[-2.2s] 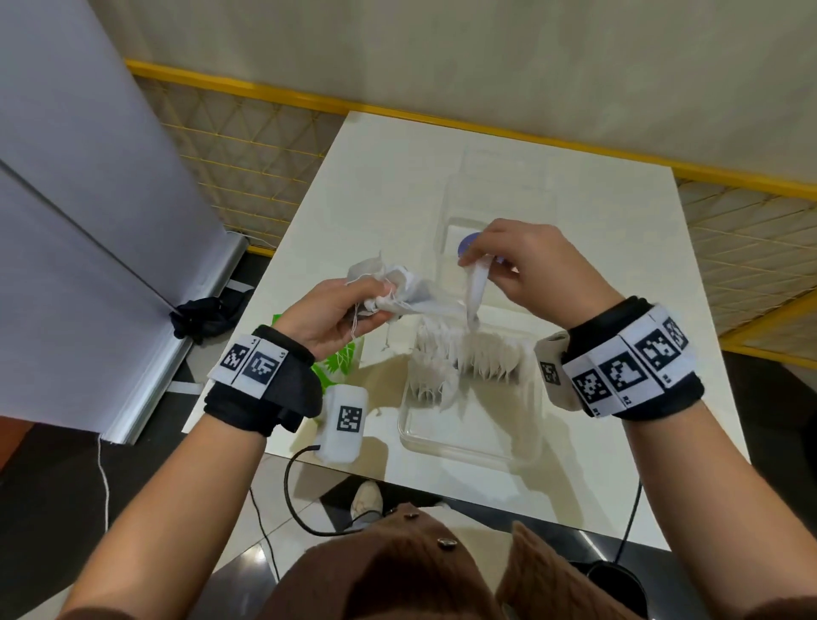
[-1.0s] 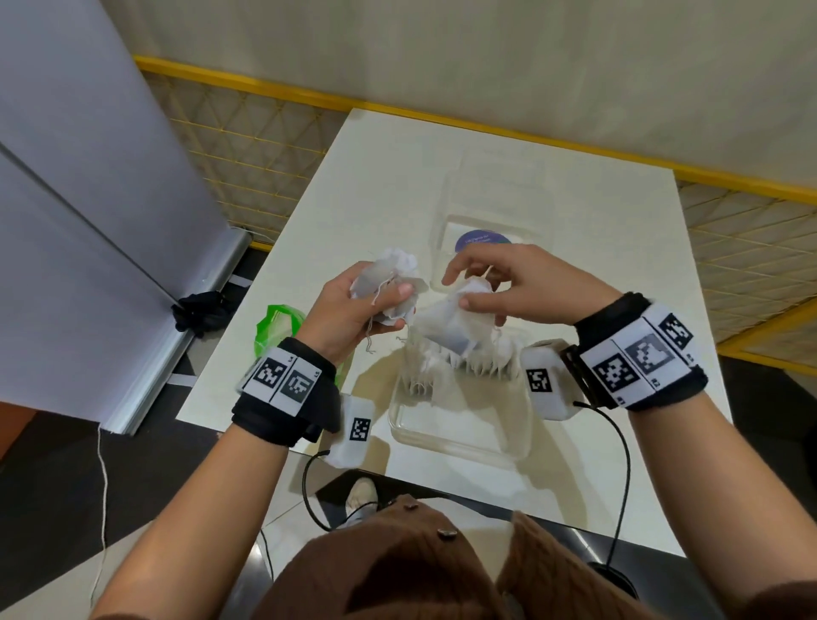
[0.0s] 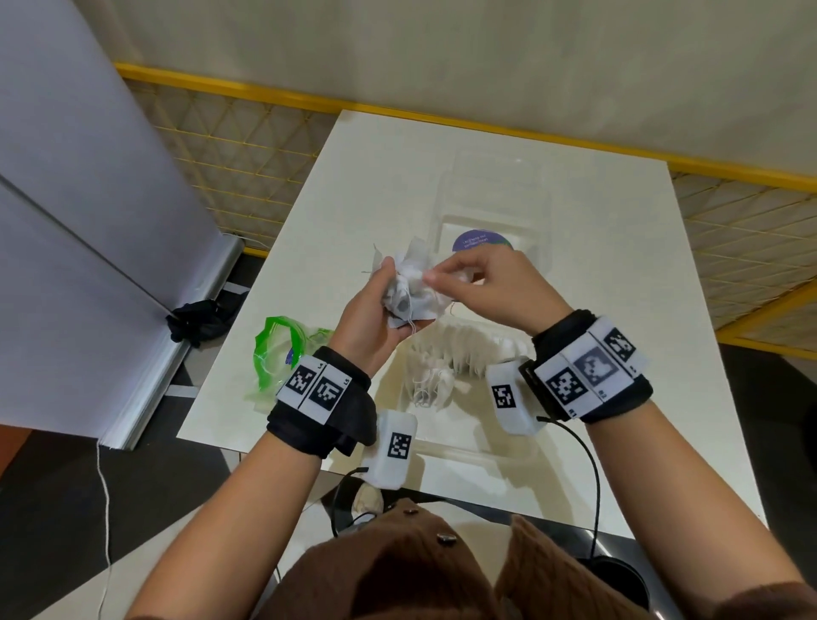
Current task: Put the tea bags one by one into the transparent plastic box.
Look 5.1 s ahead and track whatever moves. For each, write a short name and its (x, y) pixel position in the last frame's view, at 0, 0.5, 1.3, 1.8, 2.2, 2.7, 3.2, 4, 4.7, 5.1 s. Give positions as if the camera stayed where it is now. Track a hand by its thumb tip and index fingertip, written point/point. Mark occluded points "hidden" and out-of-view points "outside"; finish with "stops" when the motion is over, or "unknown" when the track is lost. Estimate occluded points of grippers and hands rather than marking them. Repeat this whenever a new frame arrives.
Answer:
bunch of white tea bags: (408, 288) (412, 273) (410, 282) (429, 280) (444, 292) (429, 282) (465, 326) (446, 300) (454, 306) (451, 286)
white tea bag: (445, 271) (449, 245) (464, 272) (474, 284) (481, 293) (491, 304) hidden hidden hidden hidden
left hand: (392, 259)/(424, 267) (416, 261)/(431, 261) (403, 264)/(423, 267) (442, 282)/(451, 286) (449, 295)/(451, 285) (439, 290)/(428, 254) (478, 327)/(476, 301) (454, 304)/(421, 257) (467, 304)/(452, 280) (470, 303)/(455, 266)
right hand: (427, 276)/(430, 282) (462, 238)/(471, 245) (482, 254)/(471, 255) (434, 298)/(452, 292) (471, 267)/(479, 273) (514, 280)/(493, 267) (486, 289)/(485, 289) (473, 290)/(475, 288) (460, 297)/(453, 262) (469, 276)/(460, 259)

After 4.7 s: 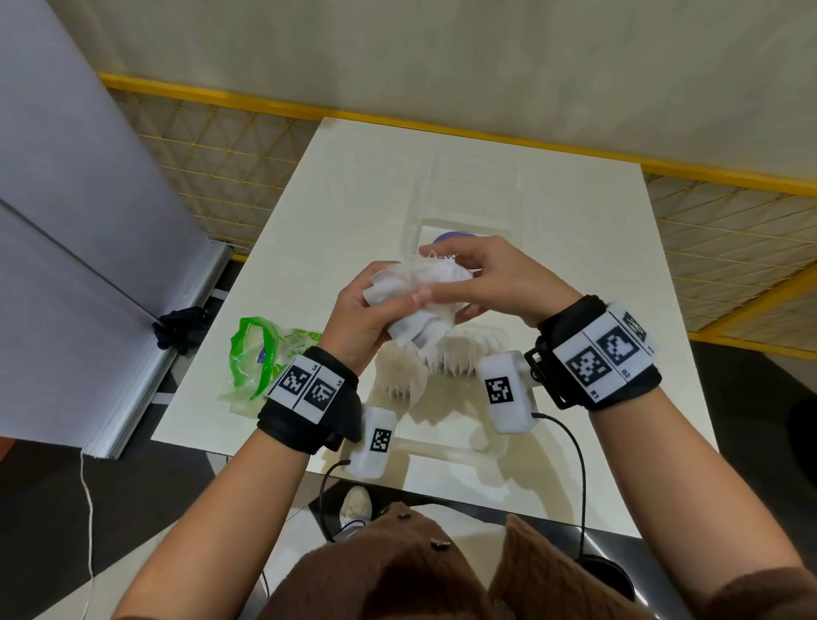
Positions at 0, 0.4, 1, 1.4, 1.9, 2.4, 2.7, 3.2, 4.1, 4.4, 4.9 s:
bunch of white tea bags: (415, 300) (413, 282) (415, 316) (399, 310) (387, 307) (379, 303) (372, 312) (386, 319) (373, 321) (378, 331) (369, 336)
white tea bag: hidden hidden hidden hidden hidden hidden (412, 274) (411, 284) (415, 301) (417, 305) (404, 316)
left hand: (425, 297)/(413, 275) (431, 297)/(420, 263) (434, 357)/(448, 289) (401, 271)/(427, 279) (395, 277)/(406, 283) (395, 274)/(407, 271) (397, 276)/(410, 273) (404, 309)/(401, 289) (406, 312)/(395, 289) (413, 323)/(414, 303) (394, 333)/(401, 317)
right hand: (420, 291)/(415, 259) (429, 271)/(419, 255) (412, 332)/(395, 295) (407, 305)/(433, 272) (422, 295)/(411, 295) (390, 289)/(399, 259) (421, 271)/(422, 262) (407, 265)/(411, 255) (428, 289)/(427, 286) (442, 292)/(425, 289) (429, 300)/(415, 307)

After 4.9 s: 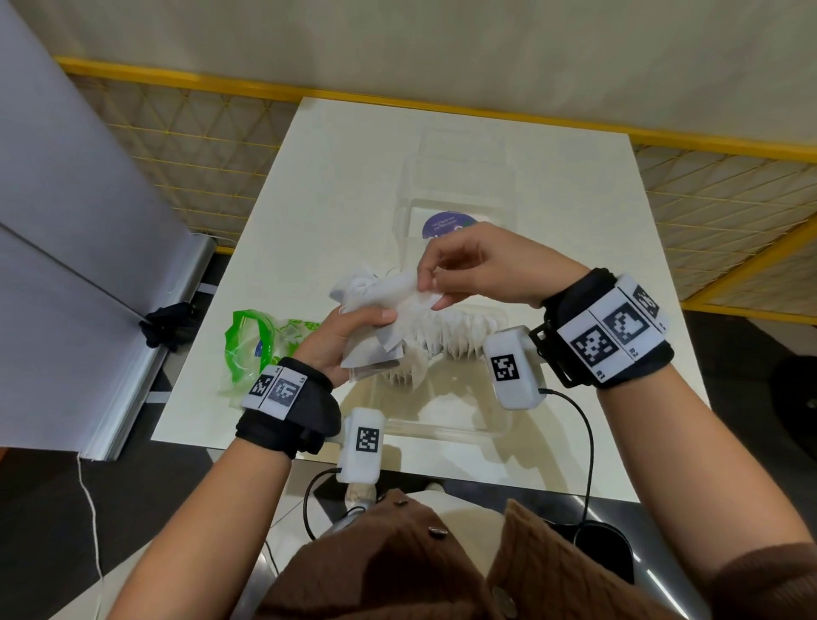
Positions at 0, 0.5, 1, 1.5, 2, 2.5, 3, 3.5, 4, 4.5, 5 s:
bunch of white tea bags: (370, 322) (368, 316) (318, 319) (305, 326) (306, 323) (316, 323) (315, 328) (350, 339) (407, 329) (431, 324) (409, 311)
white tea bag: (405, 300) (401, 306) (451, 353) (420, 362) (422, 360) (430, 363) hidden hidden hidden hidden hidden
left hand: (396, 318)/(401, 301) (410, 316)/(409, 295) (343, 297)/(339, 291) (328, 306)/(325, 300) (328, 304)/(326, 299) (338, 305)/(336, 303) (335, 306)/(334, 302) (361, 332)/(369, 316) (406, 346)/(407, 289) (413, 317)/(426, 302) (406, 306)/(414, 290)
right hand: (430, 283)/(416, 291) (409, 307)/(399, 292) (470, 344)/(461, 337) (436, 364)/(429, 352) (428, 370)/(431, 332) (442, 388)/(453, 369) (414, 399)/(403, 381) (416, 337)/(404, 339) (422, 302)/(420, 283) (455, 290)/(458, 274) (490, 293)/(481, 286)

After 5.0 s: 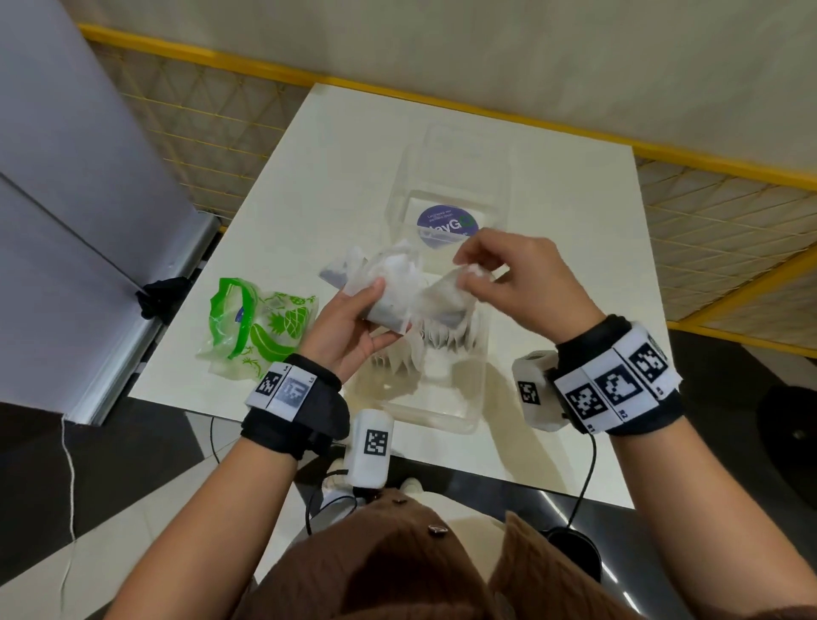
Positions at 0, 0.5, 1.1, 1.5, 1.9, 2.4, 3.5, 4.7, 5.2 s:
bunch of white tea bags: (387, 288) (379, 272) (390, 288) (373, 275) (397, 282) (401, 288) (402, 295) (420, 278) (422, 280)
white tea bag: (446, 295) (435, 308) (409, 272) (431, 285) (423, 267) (419, 263) (424, 274) (453, 288) (455, 292)
left hand: (384, 282)/(394, 268) (379, 275)/(382, 259) (410, 295)/(397, 286) (369, 274)/(353, 256) (409, 259)/(423, 254) (395, 244)/(419, 250) (417, 272)/(426, 261) (430, 291)/(442, 285) (438, 288)/(444, 274)
right hand: (464, 273)/(456, 266) (447, 281)/(454, 269) (411, 273)/(408, 286) (435, 272)/(421, 249) (415, 248)/(407, 227) (422, 217)/(431, 228) (440, 256)/(452, 255) (464, 271)/(468, 255) (471, 278)/(469, 272)

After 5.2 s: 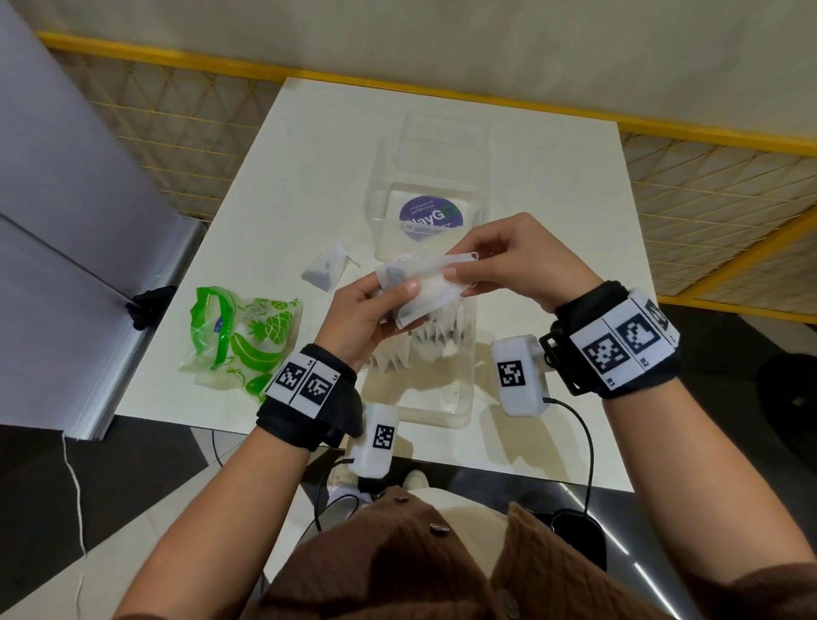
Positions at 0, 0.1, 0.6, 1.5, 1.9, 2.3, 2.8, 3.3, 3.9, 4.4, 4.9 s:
bunch of white tea bags: (398, 277) (396, 278) (378, 270) (283, 285) (281, 291) (285, 291) (291, 289) (301, 290) (342, 322) (342, 320) (334, 313)
white tea bag: (431, 288) (431, 290) (394, 293) (389, 343) (388, 346) (389, 346) (414, 350) (395, 322) (297, 267) (301, 271) (302, 277)
left hand: (415, 285)/(421, 270) (413, 288)/(417, 272) (381, 285)/(389, 275) (274, 278)/(277, 266) (273, 285)/(278, 273) (277, 285)/(280, 274) (283, 283)/(287, 272) (298, 282)/(305, 272) (351, 302)/(358, 301) (341, 298)/(347, 285) (332, 284)/(331, 266)
right hand: (447, 273)/(444, 267) (448, 277)/(439, 266) (425, 276)/(408, 263) (407, 342)/(413, 338) (409, 352)/(414, 333) (414, 340)/(409, 329) (430, 364)/(440, 339) (435, 313)/(425, 309) (326, 273)/(327, 241) (356, 264)/(346, 262) (367, 268)/(340, 260)

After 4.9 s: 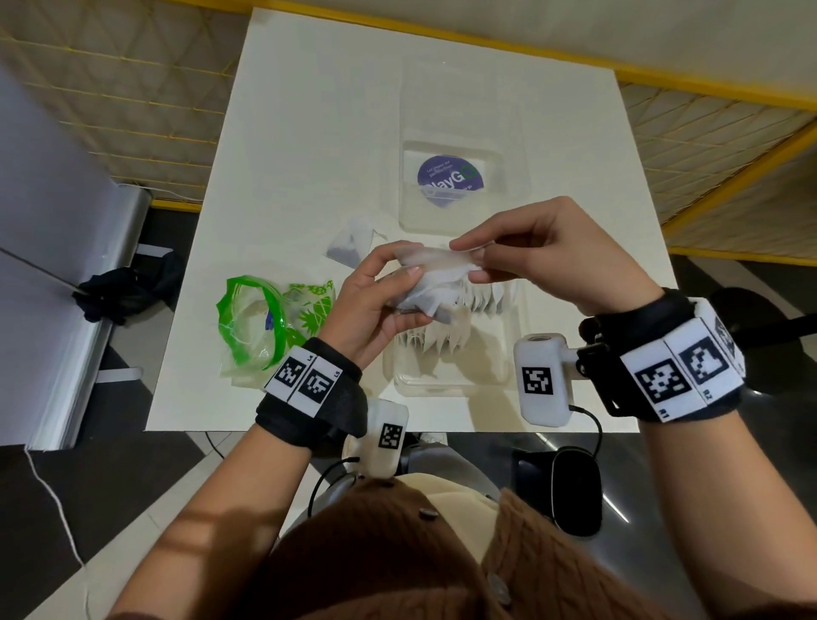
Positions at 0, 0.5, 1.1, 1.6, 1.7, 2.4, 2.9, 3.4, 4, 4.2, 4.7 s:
bunch of white tea bags: (428, 302) (411, 282) (370, 290) (369, 290) (369, 290) (356, 282) (356, 280) (378, 275) (397, 277) (399, 267) (409, 269)
white tea bag: (438, 272) (486, 263) (469, 325) (470, 321) (470, 321) (470, 321) (470, 321) hidden hidden hidden hidden
left hand: (420, 270)/(422, 251) (397, 268)/(401, 265) (366, 279)/(367, 271) (365, 279)/(366, 270) (364, 278)/(365, 269) (349, 271)/(349, 263) (349, 267)/(351, 261) (376, 276)/(359, 236) (408, 269)/(400, 246) (394, 281)/(401, 249) (394, 253)/(407, 246)
right hand: (476, 252)/(453, 246) (520, 257)/(510, 245) (480, 314)/(481, 315) (491, 304)/(476, 287) (495, 302)/(479, 289) (439, 361)/(426, 350) (468, 357)/(468, 370) (437, 309)/(426, 313) (403, 264)/(401, 244) (422, 254)/(411, 236) (413, 240)/(425, 238)

